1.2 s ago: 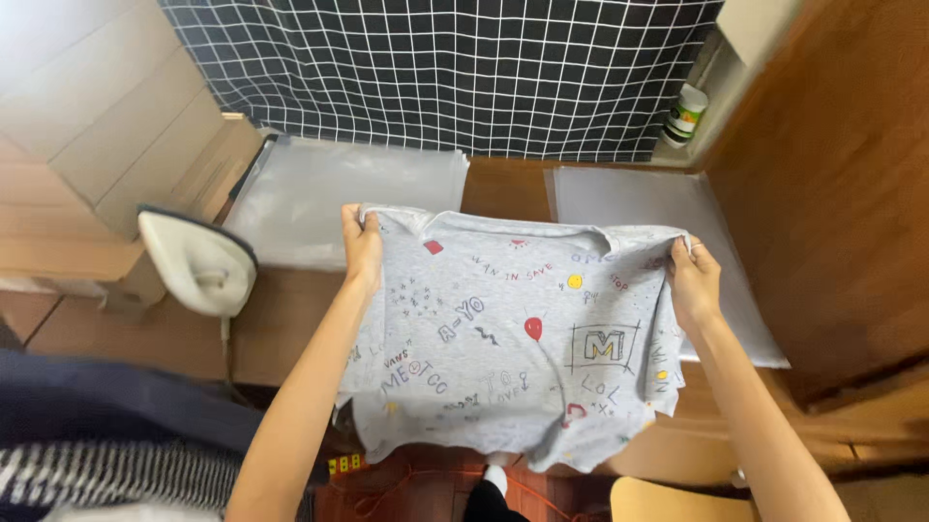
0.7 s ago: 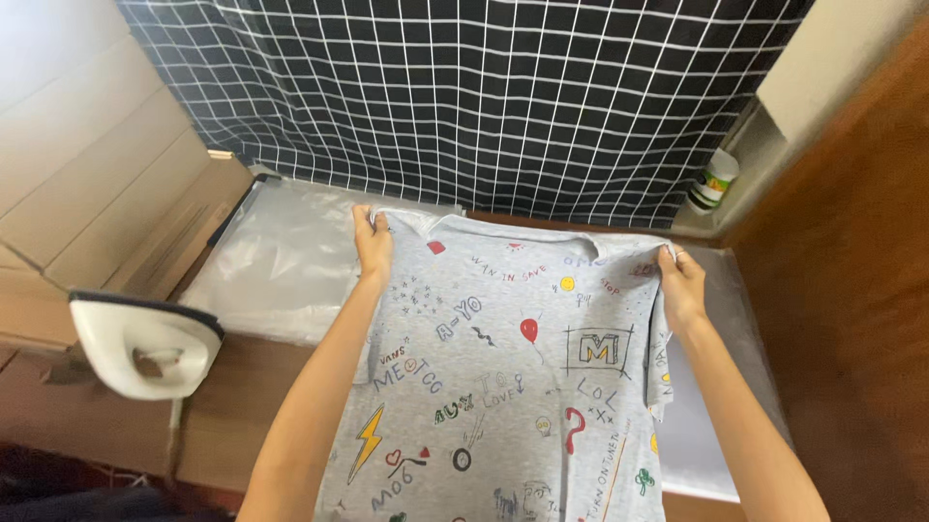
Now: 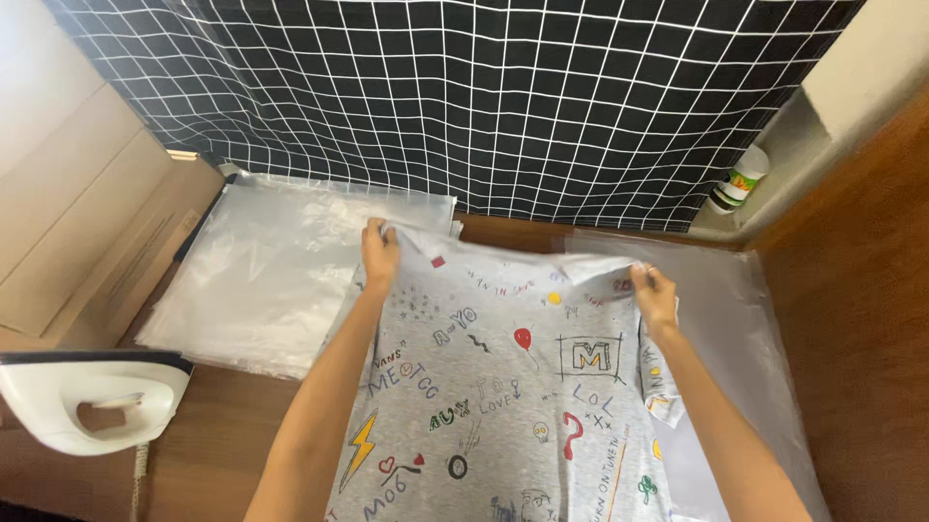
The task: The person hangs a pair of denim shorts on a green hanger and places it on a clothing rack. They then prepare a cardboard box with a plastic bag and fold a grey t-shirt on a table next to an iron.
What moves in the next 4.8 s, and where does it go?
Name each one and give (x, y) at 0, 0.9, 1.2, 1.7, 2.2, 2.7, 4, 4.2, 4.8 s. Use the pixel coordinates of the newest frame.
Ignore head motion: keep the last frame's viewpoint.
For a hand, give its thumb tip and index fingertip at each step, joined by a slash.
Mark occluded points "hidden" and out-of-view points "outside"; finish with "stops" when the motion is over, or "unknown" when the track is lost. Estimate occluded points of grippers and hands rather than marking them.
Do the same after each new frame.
left hand: (387, 229)/(384, 226) (428, 272)/(420, 270) (449, 265)/(434, 247) (450, 282)/(440, 261) (451, 282)/(440, 261) (450, 282)/(438, 262) (307, 258)/(294, 246) (353, 294)/(347, 281) (368, 297)/(353, 278)
right hand: (635, 267)/(635, 266) (557, 305)/(567, 304) (549, 308)/(566, 272) (656, 324)/(662, 311) (727, 322)/(735, 324) (673, 340)/(694, 343) (552, 336)/(556, 312) stops

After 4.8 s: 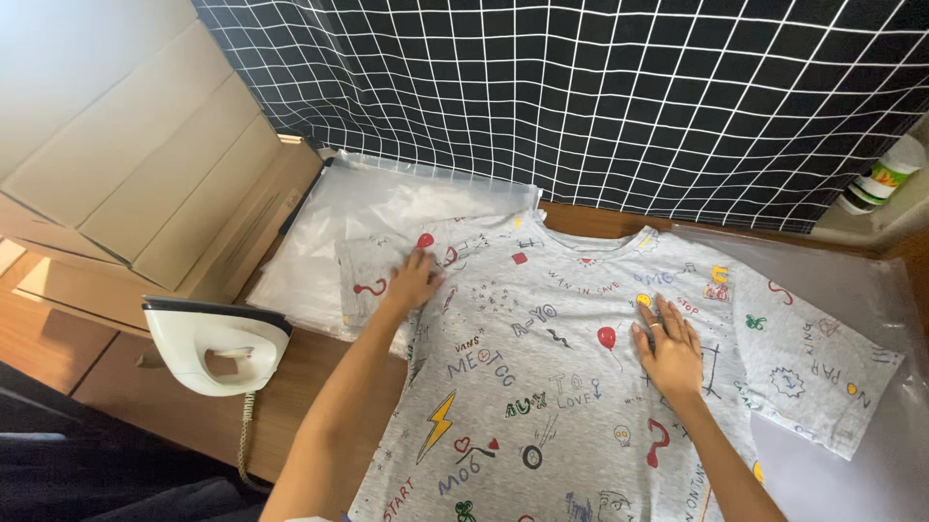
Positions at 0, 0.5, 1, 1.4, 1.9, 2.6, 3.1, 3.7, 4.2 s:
left hand: (444, 276)/(431, 258) (409, 271)/(397, 254) (435, 270)/(427, 245) (448, 256)/(434, 250) (520, 276)/(512, 254) (489, 229)/(491, 228) (494, 247)/(498, 229) (485, 202)/(487, 198) (542, 254)/(534, 232)
right hand: (633, 331)/(641, 307) (633, 330)/(639, 306) (635, 333)/(640, 308) (625, 325)/(642, 298) (657, 302)/(672, 278) (718, 307)/(735, 312) (683, 310)/(693, 296) (753, 278)/(766, 278) (639, 298)/(647, 275)

